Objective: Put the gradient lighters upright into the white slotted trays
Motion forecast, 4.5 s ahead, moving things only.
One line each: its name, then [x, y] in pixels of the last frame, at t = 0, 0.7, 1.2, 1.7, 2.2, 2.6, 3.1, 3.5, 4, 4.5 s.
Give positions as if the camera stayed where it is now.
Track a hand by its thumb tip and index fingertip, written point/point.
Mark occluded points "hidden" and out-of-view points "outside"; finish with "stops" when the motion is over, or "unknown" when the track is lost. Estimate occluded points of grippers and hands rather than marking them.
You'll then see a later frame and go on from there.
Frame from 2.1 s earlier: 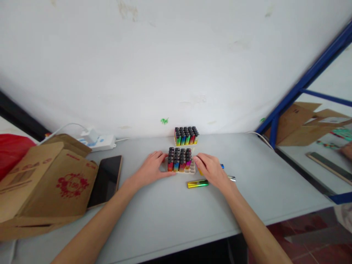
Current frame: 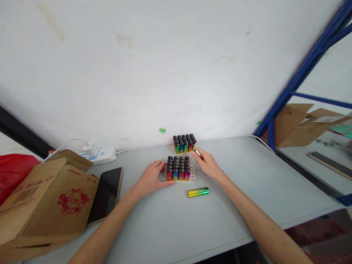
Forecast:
gold-black gradient lighter: [199, 154] [203, 160] [200, 159] [193, 161] stops
blue-gold gradient lighter: [217, 172] [217, 172] [217, 172] [217, 172] [217, 172] [211, 160] [209, 156] [207, 160] [205, 157] [194, 163]
right hand: [191, 152]/[196, 159] [193, 157]/[202, 167] [192, 156]/[195, 163] [190, 160]/[194, 165] [210, 170]/[210, 164] [213, 160]/[215, 160] [205, 150]/[205, 153] [199, 157]/[206, 167] [199, 155]/[201, 162] [193, 162]/[199, 169]

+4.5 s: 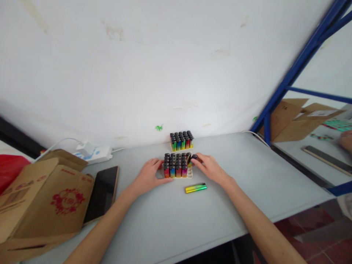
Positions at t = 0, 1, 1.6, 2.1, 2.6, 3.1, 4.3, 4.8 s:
white slotted lighter tray: [178, 170] [179, 170] [179, 170] [179, 169] [177, 170] [178, 170] [180, 167] [185, 155]
green-gold gradient lighter: [196, 188] [202, 179] [208, 163] [218, 161] [207, 162] [197, 162] [191, 161] [195, 149]
left hand: [173, 179]/[165, 169] [114, 182]/[100, 176] [118, 178]/[104, 168] [161, 157]/[168, 152] [177, 170]/[173, 151] [181, 177]/[174, 149] [183, 173]/[164, 147] [191, 159]/[174, 134]
right hand: [190, 159]/[196, 165] [205, 181]/[206, 177] [207, 162]/[202, 164] [208, 159]/[215, 171] unknown

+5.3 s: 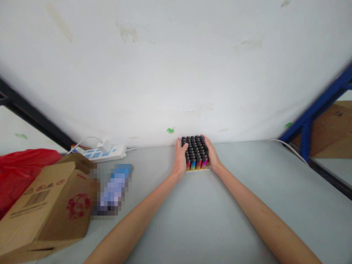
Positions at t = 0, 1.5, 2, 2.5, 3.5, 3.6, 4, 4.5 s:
white slotted lighter tray: [196, 163] hidden [194, 184] [195, 184] [184, 165] [180, 161] [175, 155] [172, 156]
white slotted lighter tray: [194, 149] hidden [193, 164] [198, 163] [228, 171] [227, 169] [218, 169] [207, 168]
green-gold gradient lighter: hidden hidden [210, 175] [211, 175] [194, 158] [189, 154] [183, 148] [183, 149]
right hand: [205, 139]/[199, 135] [216, 152]/[219, 148] [192, 146]/[196, 137] [183, 149]/[187, 153] [217, 165]/[220, 153] [216, 164]/[220, 153] [206, 157]/[215, 152] [200, 146]/[210, 153]

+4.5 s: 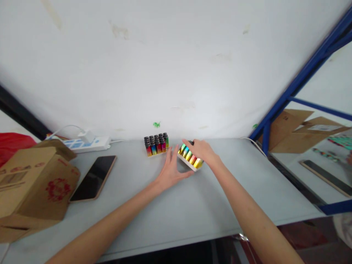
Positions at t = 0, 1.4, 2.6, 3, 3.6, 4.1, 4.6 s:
white slotted lighter tray: [189, 161] [176, 161] stops
handful of gradient lighters: hidden [186, 156] [197, 157] [196, 159] hidden hidden hidden
left hand: [193, 172]/[179, 145] [184, 173]/[174, 143] [183, 173]/[175, 144] [182, 173]/[174, 144] [186, 180]/[174, 143] stops
right hand: [183, 140]/[192, 147] [184, 145]/[185, 150] [198, 146]/[198, 151] [192, 148]/[193, 150] [177, 157]/[175, 158] [188, 152]/[187, 155] [177, 160]/[177, 159]

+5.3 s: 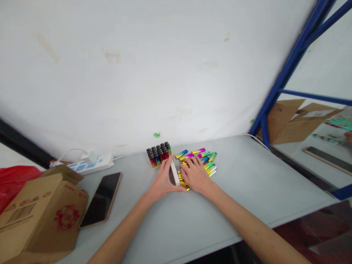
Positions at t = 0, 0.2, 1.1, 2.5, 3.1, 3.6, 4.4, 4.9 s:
white slotted lighter tray: [159, 158] [159, 158] [159, 158] [162, 165] [165, 167] [172, 165] [168, 169] [169, 171]
white slotted lighter tray: [175, 174] [171, 173] [156, 182] [141, 165] stops
handful of gradient lighters: hidden hidden hidden hidden hidden [181, 162] [186, 158] [196, 162]
left hand: [186, 191]/[174, 154] [184, 190]/[172, 154] [163, 198]/[158, 171] [163, 178]/[150, 157] [174, 173]/[157, 148] [179, 174]/[166, 145] [176, 180]/[164, 151] [175, 183]/[168, 152]
right hand: [180, 170]/[180, 170] [182, 168]/[181, 167] [181, 156]/[182, 156] [150, 149]/[162, 147] [163, 143]/[171, 151] [174, 146]/[177, 149] [182, 152]/[184, 155] [193, 155]/[193, 156]

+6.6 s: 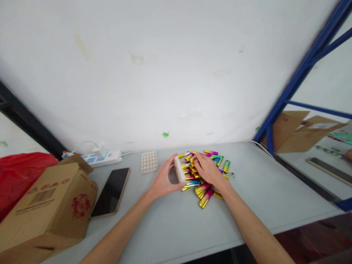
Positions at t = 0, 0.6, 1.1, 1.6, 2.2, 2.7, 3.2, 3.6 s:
white slotted lighter tray: [179, 171] [182, 171] [177, 170] [174, 170] [175, 171] [169, 163] [172, 149] [183, 150]
left hand: [186, 184]/[178, 155] [190, 187]/[181, 155] [184, 183]/[178, 155] [180, 183]/[178, 156] [179, 181]/[176, 156] [173, 167]/[167, 153] [177, 151]/[169, 145] [176, 151]/[175, 147]
right hand: [195, 161]/[192, 161] [184, 168]/[181, 165] [188, 166]/[186, 162] [182, 172]/[183, 170] [180, 176]/[177, 170] [182, 160]/[180, 157] [185, 159]/[184, 158] [188, 159]/[187, 159]

